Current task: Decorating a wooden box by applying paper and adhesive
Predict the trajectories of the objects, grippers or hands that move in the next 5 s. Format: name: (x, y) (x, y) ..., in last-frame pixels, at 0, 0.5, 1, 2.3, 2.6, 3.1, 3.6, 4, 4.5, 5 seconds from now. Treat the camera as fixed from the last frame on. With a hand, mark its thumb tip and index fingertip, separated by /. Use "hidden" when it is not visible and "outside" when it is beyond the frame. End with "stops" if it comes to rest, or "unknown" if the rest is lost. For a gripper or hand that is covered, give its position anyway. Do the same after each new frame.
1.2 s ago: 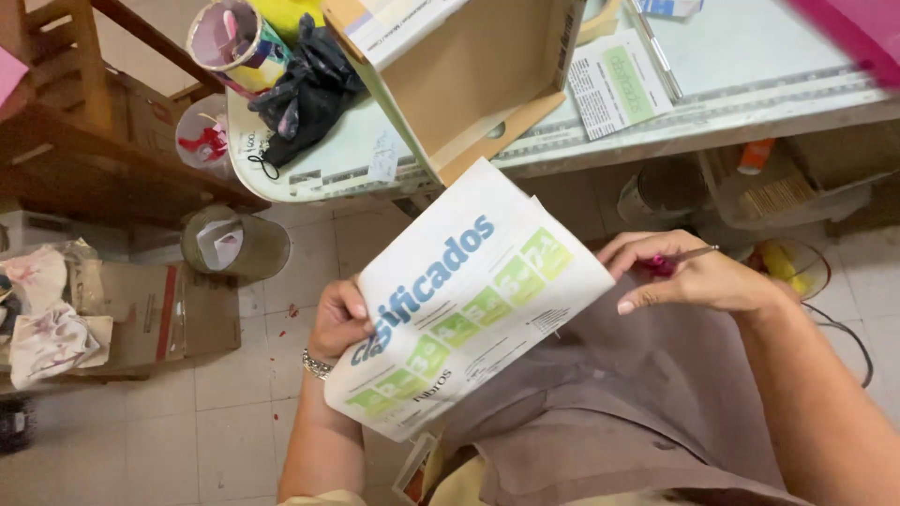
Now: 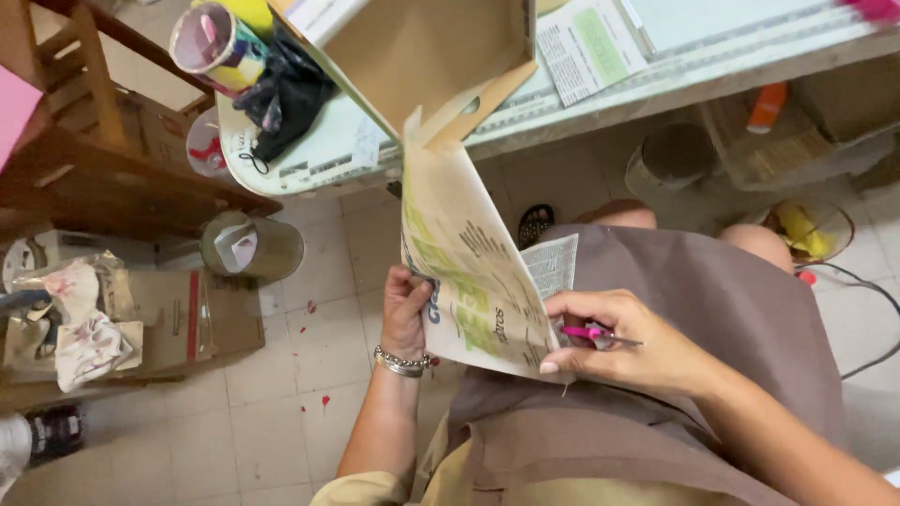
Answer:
newspaper sheet: (475, 267) (451, 399) (681, 327) (593, 254) (632, 225) (658, 230) (671, 242) (673, 248) (677, 250) (696, 269)
pink-handled scissors: (596, 335) (617, 430) (820, 381) (723, 331) (765, 347) (715, 416) (727, 394) (714, 394) (709, 394) (719, 383)
left hand: (431, 287)/(412, 275) (387, 284)/(405, 262) (510, 347)/(574, 312) (585, 277)/(581, 206) (614, 264)/(604, 187) (642, 280)/(632, 191) (653, 299)/(652, 209) (656, 304)/(655, 214) (662, 309)/(661, 219) (675, 335)/(680, 245)
right hand: (541, 377)/(527, 337) (565, 401)/(550, 408) (789, 336)/(805, 353) (667, 318)/(667, 308) (754, 382)/(765, 325) (727, 476)/(710, 402) (733, 447)/(718, 385) (726, 451)/(708, 389) (710, 445)/(701, 394) (723, 433)/(706, 388)

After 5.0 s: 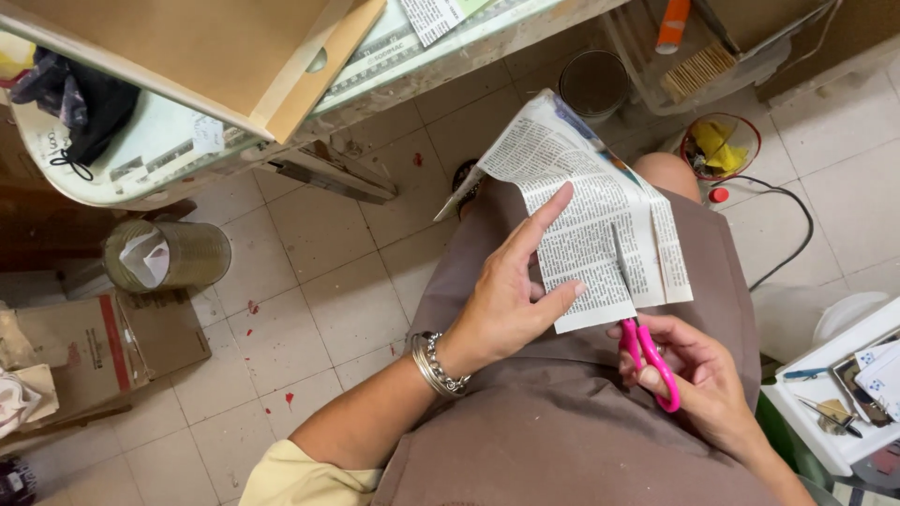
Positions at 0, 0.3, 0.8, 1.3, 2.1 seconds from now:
newspaper sheet: (588, 211) (589, 216) (602, 232) stops
pink-handled scissors: (634, 320) (631, 325) (638, 321) (654, 356) (647, 351)
left hand: (577, 285)/(568, 187) (581, 291)/(572, 193) (594, 307)/(583, 207) (582, 258)/(576, 195) (592, 276)/(590, 202)
right hand: (641, 370)/(624, 326) (631, 368)/(622, 332) (631, 356)/(628, 354) (638, 370)/(634, 352) (622, 359)/(633, 344)

